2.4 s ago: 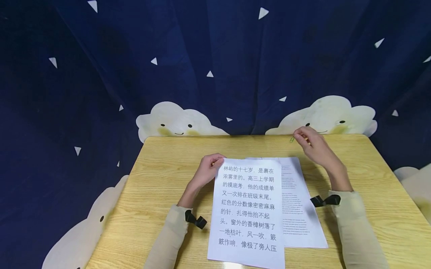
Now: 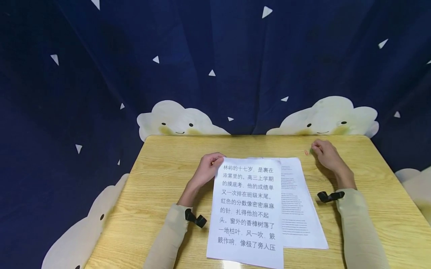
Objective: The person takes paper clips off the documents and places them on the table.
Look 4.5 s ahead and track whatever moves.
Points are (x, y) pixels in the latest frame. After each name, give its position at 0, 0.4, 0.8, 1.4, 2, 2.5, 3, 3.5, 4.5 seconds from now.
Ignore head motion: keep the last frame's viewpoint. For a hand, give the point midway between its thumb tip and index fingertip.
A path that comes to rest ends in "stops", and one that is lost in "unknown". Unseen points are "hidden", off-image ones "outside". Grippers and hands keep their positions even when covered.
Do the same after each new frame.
document with large Chinese text: (246, 209) (246, 209) (247, 209) (246, 208) (236, 199) (223, 197) (213, 197) (208, 194) (209, 196)
left hand: (228, 159) (228, 160) (228, 160) (226, 159) (215, 156) (203, 157) (194, 159) (194, 157) (217, 155)
right hand: (314, 147) (315, 148) (315, 148) (316, 147) (320, 146) (320, 150) (319, 154) (314, 160) (312, 163)

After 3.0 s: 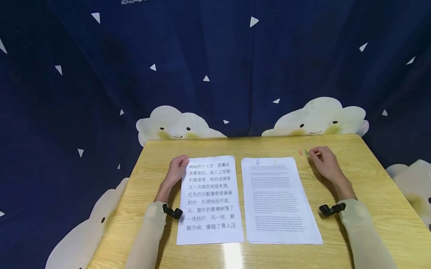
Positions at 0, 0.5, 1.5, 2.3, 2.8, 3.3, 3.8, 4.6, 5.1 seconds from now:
left hand: (192, 161) (191, 159) (213, 156) (238, 157) (246, 156) (251, 159) (250, 156) stops
right hand: (312, 153) (307, 158) (305, 161) (303, 162) (303, 163) (303, 163) (302, 158) (285, 145) (282, 151)

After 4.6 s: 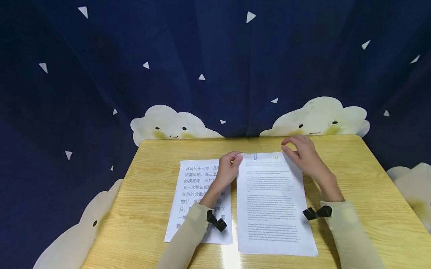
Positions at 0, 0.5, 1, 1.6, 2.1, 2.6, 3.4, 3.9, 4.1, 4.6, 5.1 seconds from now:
right hand: (284, 146) (280, 152) stops

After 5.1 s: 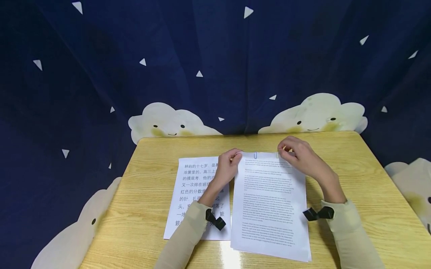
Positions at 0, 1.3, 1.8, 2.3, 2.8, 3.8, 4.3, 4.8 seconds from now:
yellow paper clip: (278, 155) (285, 149) (296, 143) (301, 146) (304, 148) (300, 157) stops
right hand: (280, 152) (287, 146) (299, 141) (304, 142) (306, 147) (304, 158) (303, 157) (305, 149)

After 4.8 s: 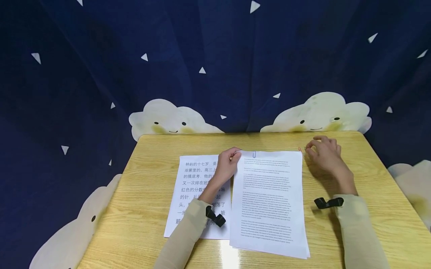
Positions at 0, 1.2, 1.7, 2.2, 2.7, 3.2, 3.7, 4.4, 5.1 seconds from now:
document with small print: (268, 202) (269, 203) (270, 205) (272, 206) (272, 207) stops
blue paper clip: (254, 155) (254, 155) (254, 155) (254, 155) (260, 158) stops
left hand: (244, 153) (246, 155) (247, 155) (248, 156) stops
right hand: (309, 149) (284, 149) (275, 152) (269, 155) (264, 156) stops

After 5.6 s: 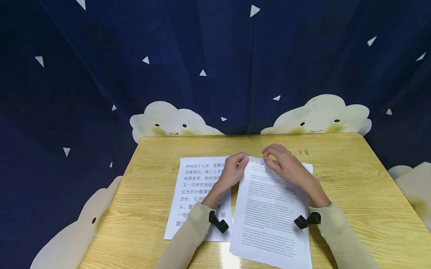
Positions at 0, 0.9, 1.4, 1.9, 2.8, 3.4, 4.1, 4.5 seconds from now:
blue paper clip: (263, 161) (263, 159) (263, 159) (263, 160) (263, 159) (264, 158) (270, 155) (276, 152)
right hand: (265, 159) (266, 157) (266, 157) (266, 157) (266, 157) (268, 156) (274, 152) (279, 149)

